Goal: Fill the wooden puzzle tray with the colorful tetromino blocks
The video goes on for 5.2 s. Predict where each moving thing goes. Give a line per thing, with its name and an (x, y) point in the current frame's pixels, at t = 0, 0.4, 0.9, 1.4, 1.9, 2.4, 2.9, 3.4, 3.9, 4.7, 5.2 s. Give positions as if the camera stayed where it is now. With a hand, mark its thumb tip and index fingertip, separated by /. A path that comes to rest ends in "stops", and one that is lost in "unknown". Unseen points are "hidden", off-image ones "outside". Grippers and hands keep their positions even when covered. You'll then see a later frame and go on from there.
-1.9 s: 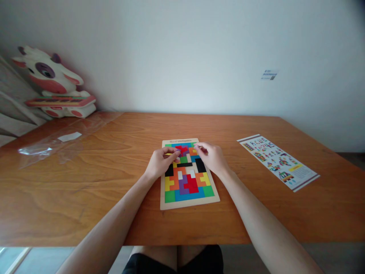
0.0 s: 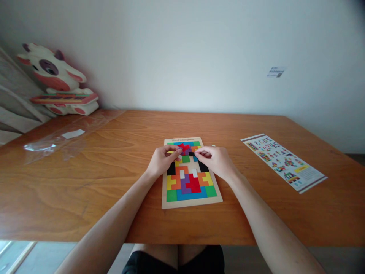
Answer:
red puzzle block: (184, 148) (184, 148) (184, 148) (185, 148) (187, 150) (193, 146) (196, 149) (196, 150) (185, 152) (182, 149) (183, 149)
left hand: (184, 151)/(180, 152) (184, 151)/(180, 151) (185, 152)/(180, 151) (184, 152)/(180, 152) (185, 154)/(183, 154) (184, 152)/(183, 152) (180, 149)/(179, 147) (176, 146)/(175, 144) (184, 151)/(183, 153) (181, 146)/(181, 153) (180, 146)/(180, 153)
right hand: (197, 155)/(194, 156) (193, 164)/(190, 163) (193, 167)/(189, 161) (193, 165)/(188, 159) (197, 151)/(193, 148) (198, 149)/(196, 146) (200, 149)/(198, 141) (200, 150)/(199, 147) (190, 153)/(189, 152) (188, 160)/(183, 159) (187, 163)/(183, 164)

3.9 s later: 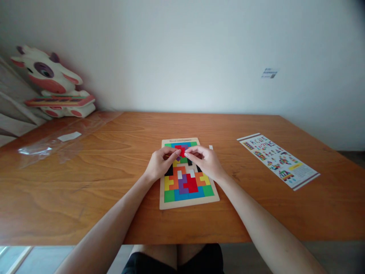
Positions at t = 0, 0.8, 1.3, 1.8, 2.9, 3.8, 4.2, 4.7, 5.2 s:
red puzzle block: (182, 152) (179, 150) (180, 150) (179, 149) (177, 148) (175, 146) (175, 146) (181, 149) (181, 151)
yellow puzzle block: (176, 162) (176, 162) (176, 162) (176, 162) (174, 162) (172, 165) (170, 172) (176, 176) (176, 176)
left hand: (181, 151)/(180, 153) (178, 147)/(178, 154) (177, 147)/(177, 154) (176, 146)/(177, 152) (174, 145)/(175, 152) (173, 143)/(173, 150) (171, 143)/(173, 149) (178, 148)/(180, 153) (176, 148)/(177, 150)
right hand: (187, 154)/(186, 153) (185, 161)/(180, 160) (185, 164)/(180, 165) (185, 163)/(184, 164) (180, 162)/(176, 165) (172, 172)/(170, 163) (173, 174)/(172, 173) (182, 154)/(185, 149) (185, 151)/(188, 153)

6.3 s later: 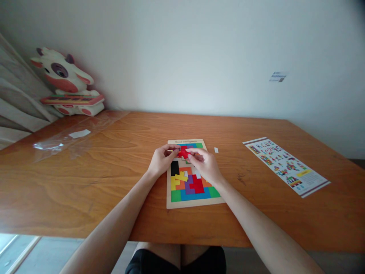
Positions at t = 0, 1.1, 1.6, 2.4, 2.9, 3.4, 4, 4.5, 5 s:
red puzzle block: (183, 153) (182, 152) (183, 152) (189, 159) (199, 152) (192, 154) stops
purple puzzle block: (176, 153) (176, 154) (176, 154) (183, 153) (183, 152) (185, 156) stops
small white block: (198, 174) (198, 174) (198, 174) (198, 174) (198, 174) (198, 174) (198, 174) (199, 173) (206, 158)
left hand: (180, 150)/(179, 149) (180, 147)/(178, 148) (180, 149)/(179, 148) (186, 155)/(184, 151) (188, 156)/(186, 153) (190, 161)/(188, 159) stops
right hand: (188, 156)/(186, 151) (185, 186)/(180, 176) (180, 183)/(180, 173) (192, 158)/(191, 157) (201, 152)/(200, 151) (195, 157)/(195, 156) (197, 180)/(198, 172) (198, 178)/(199, 171) (204, 158)/(205, 156)

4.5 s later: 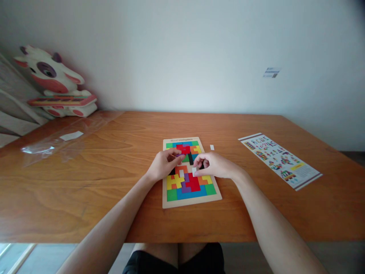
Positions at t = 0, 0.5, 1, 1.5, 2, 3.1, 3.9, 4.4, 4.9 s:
red puzzle block: (186, 150) (187, 151) (189, 153) (190, 155) (198, 156) (195, 169) (195, 173) (194, 170) (196, 169)
small white block: (194, 171) (201, 156) (213, 152) hidden hidden hidden hidden hidden hidden
left hand: (185, 157)/(182, 157) (186, 157)/(183, 159) (185, 157)/(185, 160) (186, 158)/(186, 156) (187, 161)/(187, 160) (188, 166)/(190, 167) stops
right hand: (194, 176)/(195, 169) (200, 156)/(200, 154) (211, 152)/(210, 154) (201, 147)/(199, 147) (197, 157)/(196, 155) (195, 164)/(192, 163) (195, 168)/(192, 161) (195, 170)/(195, 165) (200, 153)/(197, 153)

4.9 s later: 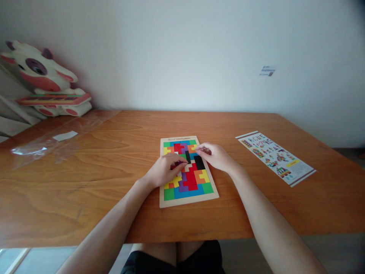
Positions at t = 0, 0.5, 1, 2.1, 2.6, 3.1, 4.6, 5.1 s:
black bar block: (188, 158) (188, 158) (188, 158) (188, 158) (189, 154) (190, 153) (194, 140) (199, 141)
left hand: (185, 164)/(187, 164) (186, 168)/(191, 164) (185, 166)/(190, 164) (182, 162)/(184, 160) (170, 147)/(169, 148) (171, 151)/(170, 152) (167, 153)/(166, 153) (169, 155)/(169, 155)
right hand: (197, 152)/(195, 152) (197, 152)/(195, 153) (195, 154)/(194, 154) (189, 162)/(189, 159) (191, 161)/(189, 159) (191, 152)/(188, 152) (195, 145)/(197, 145) (198, 145)/(195, 144)

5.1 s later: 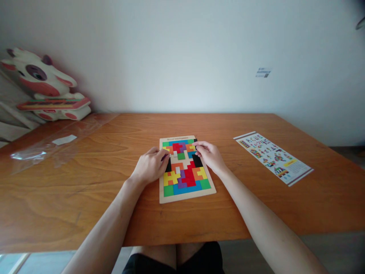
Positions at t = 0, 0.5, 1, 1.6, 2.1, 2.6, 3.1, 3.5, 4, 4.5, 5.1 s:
black bar block: (196, 143) (207, 145) (205, 149) (205, 149) (205, 149) (205, 149) (205, 149) (205, 149) (205, 149) (205, 149) hidden
green puzzle block: (181, 156) (181, 156) (180, 156) (184, 154) (182, 149) (172, 149) (166, 146) (166, 146) (167, 146) (169, 149) (171, 149)
small white block: (175, 154) (175, 154) (175, 154) (175, 154) (175, 154) (175, 154) (175, 154) (175, 156) (183, 150) hidden hidden
left hand: (168, 157)/(168, 157) (169, 157)/(169, 158) (170, 157)/(171, 156) (173, 160)/(175, 158) (166, 150)/(167, 149) (171, 151)/(171, 148) (165, 145)/(165, 144) (167, 145)/(166, 145) (168, 145)/(167, 146) (170, 147)/(168, 148) (171, 148)/(170, 149)
right hand: (196, 146)/(193, 145) (208, 146)/(208, 145) (178, 158)/(182, 154) (186, 153)/(183, 153) (187, 152)/(183, 149) (178, 151)/(176, 148) (174, 159)/(173, 155) (174, 162)/(176, 157) (181, 150)/(182, 147) (212, 135)/(212, 137) (182, 157)/(184, 156)

